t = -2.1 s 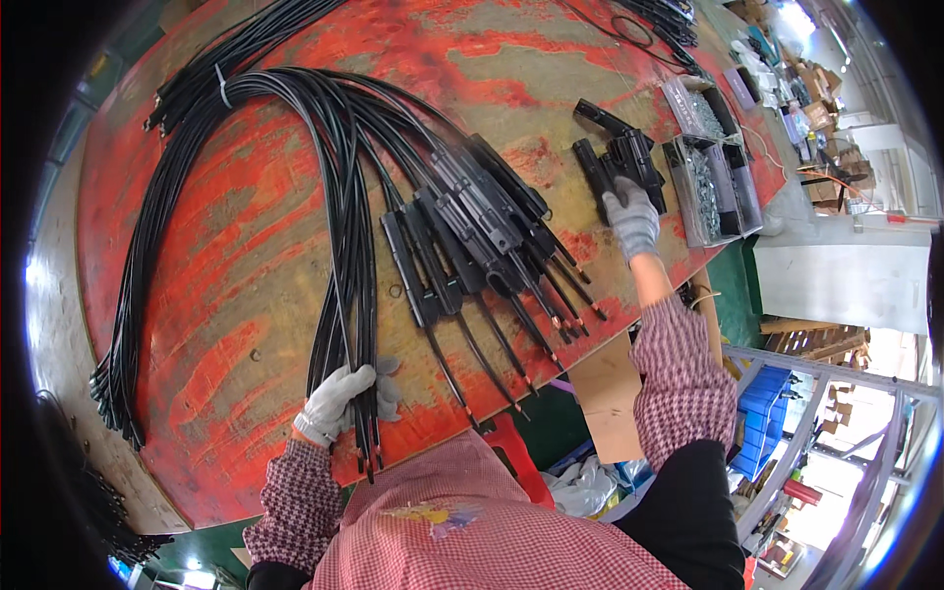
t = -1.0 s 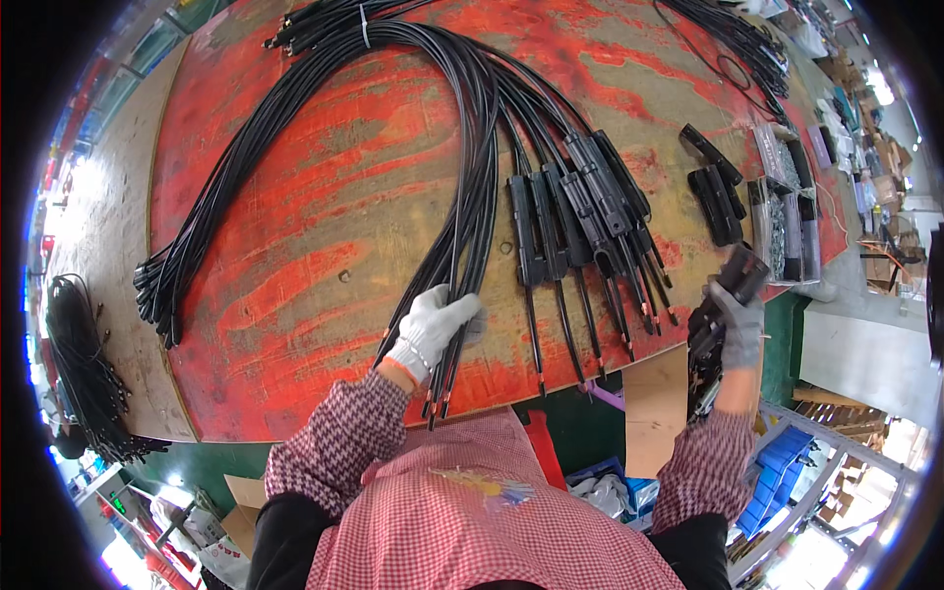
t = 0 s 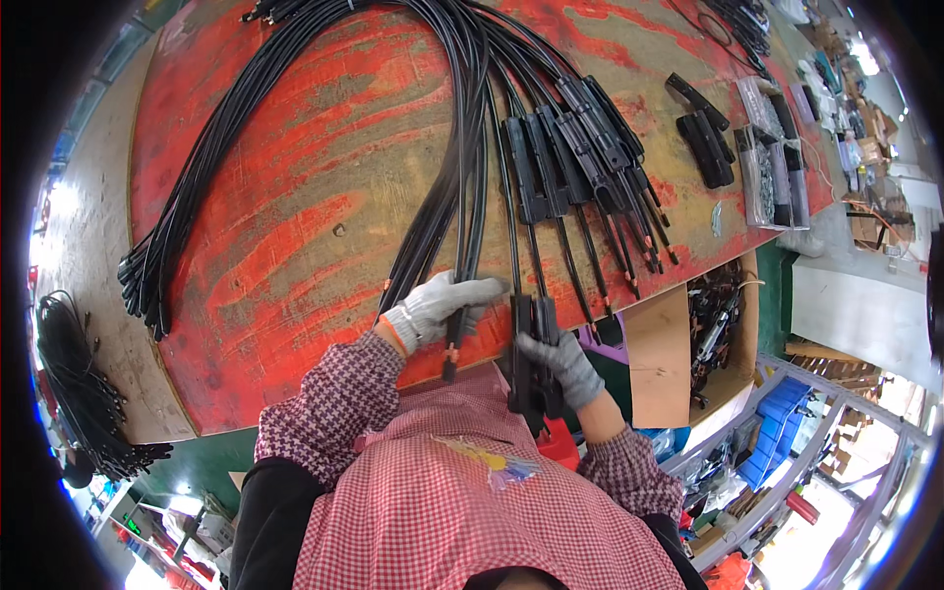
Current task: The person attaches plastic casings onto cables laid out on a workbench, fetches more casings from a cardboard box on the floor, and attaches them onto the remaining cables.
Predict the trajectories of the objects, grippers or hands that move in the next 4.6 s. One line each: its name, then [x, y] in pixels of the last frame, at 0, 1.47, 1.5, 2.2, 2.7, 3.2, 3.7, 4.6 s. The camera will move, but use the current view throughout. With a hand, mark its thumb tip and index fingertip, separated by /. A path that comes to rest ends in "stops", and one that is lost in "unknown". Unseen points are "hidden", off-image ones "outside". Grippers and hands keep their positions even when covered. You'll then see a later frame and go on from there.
bundle of black cables: [457, 37] [454, 43] [451, 40] [434, 19] [446, 14] [466, 16] [464, 13] [455, 21]
pair of black plastic casings: [534, 354] [492, 396] [489, 390] [486, 183] [516, 174] stops
handful of black plastic casings: [706, 147] [706, 147] [706, 147] [706, 147] [706, 147] [706, 147] [685, 161] [671, 282]
left hand: [496, 286]/[501, 293] [458, 266]/[458, 269] [448, 259]/[449, 260] [434, 262]/[435, 258] [531, 224]/[516, 223] [493, 210]/[496, 220] [494, 211]/[499, 221] [476, 260]/[468, 267]
right hand: [518, 338]/[515, 336] [484, 368]/[469, 370] [485, 359]/[471, 361] [524, 267]/[582, 234] [581, 234]/[588, 229] [693, 197]/[706, 184] [678, 165]/[701, 154] [663, 275]/[665, 261]

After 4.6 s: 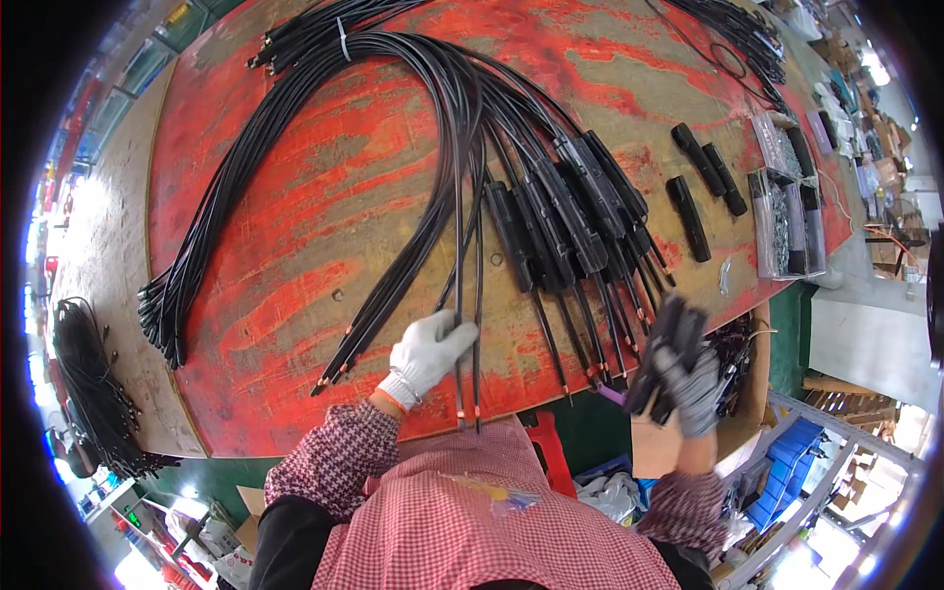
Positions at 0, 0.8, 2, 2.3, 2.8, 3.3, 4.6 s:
bundle of black cables: [450, 77] [443, 84] [456, 103] [454, 95] [448, 91] [429, 78] [432, 69]
handful of black plastic casings: [665, 358] [532, 443] [569, 492] [558, 463] [563, 238] [563, 470] [558, 395]
left hand: [470, 329]/[465, 332] [452, 302]/[433, 292] [531, 337]/[532, 347] [530, 339]/[531, 348] [471, 312]/[491, 313] [528, 333]/[534, 339] [535, 260]/[548, 274]
right hand: [657, 351]/[663, 334] [519, 441]/[520, 426] [565, 506]/[565, 490] [545, 463]/[550, 452] [544, 244]/[566, 230] [550, 444]/[538, 433] [557, 355]/[531, 353]

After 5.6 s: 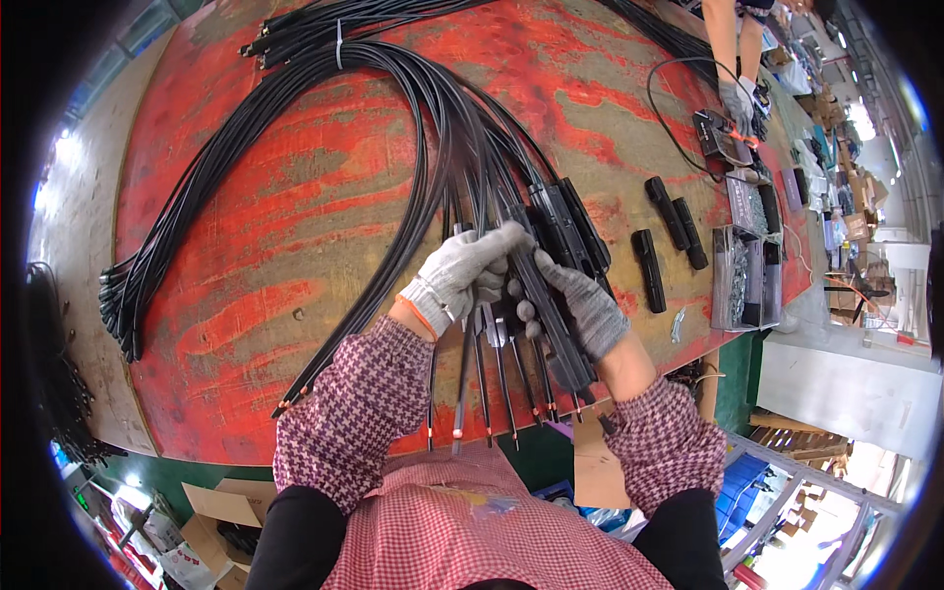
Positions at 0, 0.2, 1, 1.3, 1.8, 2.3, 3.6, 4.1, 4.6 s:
bundle of black cables: [431, 86] [429, 83] [438, 89] [424, 99] [424, 108] [416, 123] [430, 92] stops
handful of black plastic casings: [550, 314] [558, 282] [544, 216] [544, 216] hidden hidden hidden hidden hidden
black plastic casing: [649, 270] [649, 270] [648, 268] [651, 309] [554, 486] [479, 508] [454, 274] [452, 289] [452, 289]
black plastic casing: [667, 212] [667, 212] [667, 212] [667, 212] [667, 212] [667, 212] [667, 212] [661, 205] [675, 232]
black plastic casing: [690, 233] [690, 233] [690, 233] [690, 233] [690, 233] [690, 233] [690, 233] [684, 220] [669, 285]
left hand: [515, 230]/[524, 247] [466, 214]/[488, 229] [463, 352]/[472, 348] [447, 403]/[443, 407] [433, 398]/[429, 394] [448, 400]/[447, 408] [357, 366]/[377, 358] [360, 364]/[368, 364] [368, 362]/[376, 364]
right hand: [547, 257]/[520, 277] [552, 218]/[527, 233] [644, 281]/[662, 274] [645, 327]/[636, 321] [582, 465]/[593, 439] [454, 498]/[460, 490] [439, 317]/[454, 281] [665, 233]/[694, 220] [656, 259]/[669, 248]

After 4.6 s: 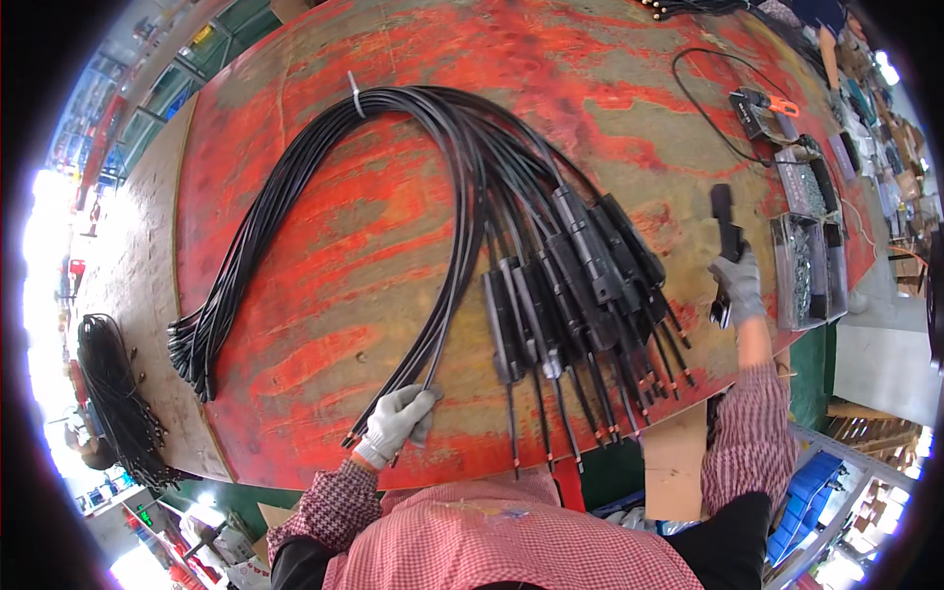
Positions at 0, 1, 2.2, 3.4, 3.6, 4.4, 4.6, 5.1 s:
bundle of black cables: [450, 121] [376, 189] [369, 185] [409, 141] [374, 179] [380, 176] [364, 161] [352, 150]
black plastic casing: [726, 229] [443, 393] [443, 393] [443, 406] [467, 405] [454, 461] [464, 472] [476, 399]
black plastic casing: [726, 288] [485, 451] [480, 526] hidden hidden hidden hidden hidden
left hand: [428, 397]/[438, 397] [414, 420]/[411, 408] [494, 438]/[492, 441] [402, 407]/[401, 378] [417, 425]/[421, 422] [398, 393]/[418, 397] stops
right hand: [710, 260]/[723, 246] [486, 478]/[515, 452] [476, 488]/[488, 466] [428, 403]/[486, 360] [449, 417]/[488, 381] [447, 456]/[459, 434] [466, 468]/[455, 435] [474, 377]/[469, 362]

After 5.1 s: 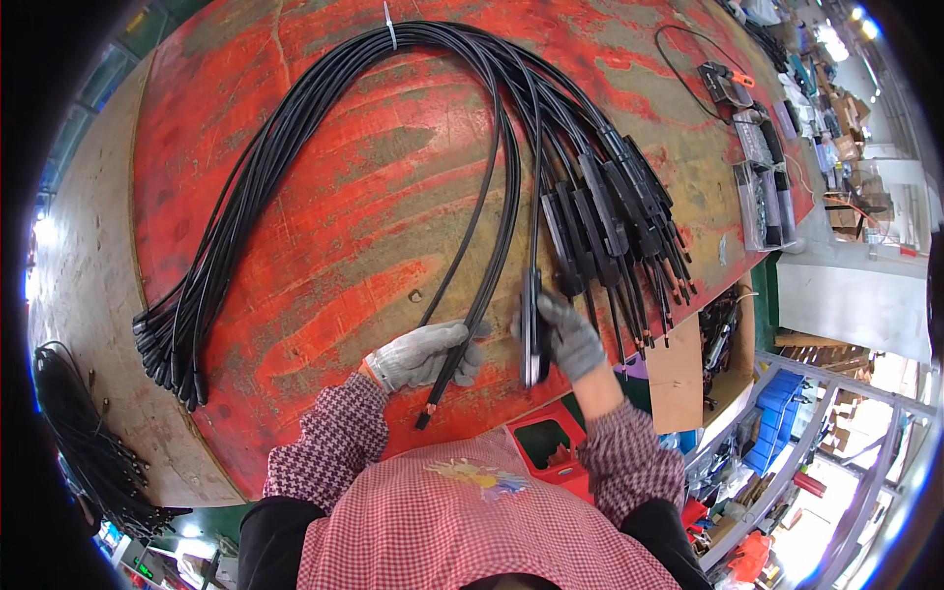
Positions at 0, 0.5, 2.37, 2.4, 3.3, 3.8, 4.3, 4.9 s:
bundle of black cables: [484, 56] [471, 47] [292, 189] stops
black plastic casing: [533, 326] [627, 181] hidden hidden hidden hidden hidden hidden
left hand: [459, 328]/[484, 333] [458, 330]/[485, 336] [394, 525]/[392, 515] [387, 528]/[386, 518] outside [378, 587]/[382, 579] [382, 568]/[384, 558] [393, 545]/[393, 534]
right hand: [543, 298]/[526, 288] [641, 182]/[646, 159] [498, 293]/[503, 278] [501, 293]/[504, 277] [308, 557]/[305, 555] [349, 569]/[344, 569] [364, 545]/[358, 548] [357, 535]/[353, 536]

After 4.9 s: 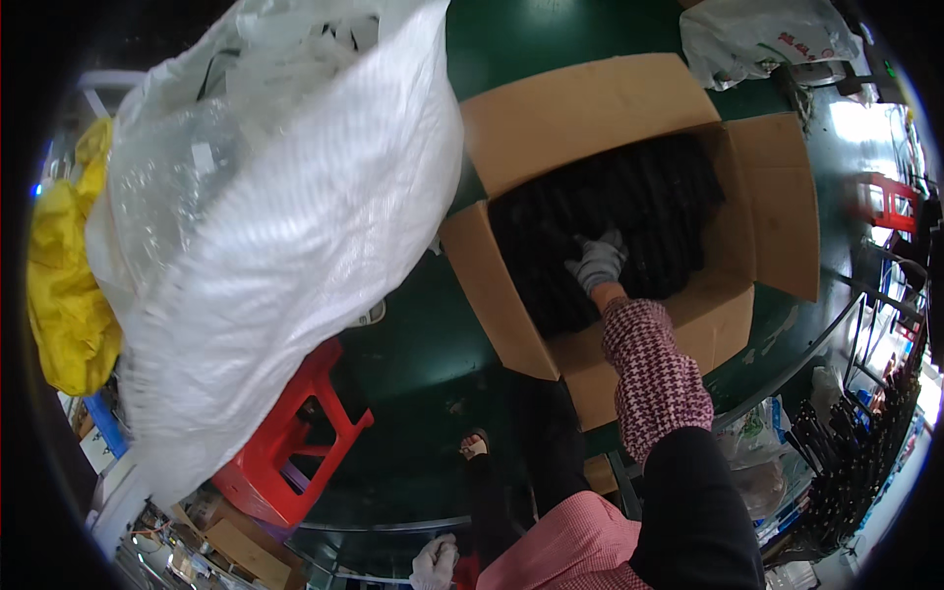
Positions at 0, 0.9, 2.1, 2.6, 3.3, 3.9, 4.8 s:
bunch of black plastic casings: hidden [595, 220] [609, 293] outside outside outside outside
left hand: [451, 550]/[451, 542] [475, 548]/[478, 543] [468, 552]/[474, 547] [417, 580]/[448, 571] outside outside outside
right hand: [566, 267]/[579, 240] [579, 239]/[597, 216] [589, 326]/[600, 304] outside outside outside outside

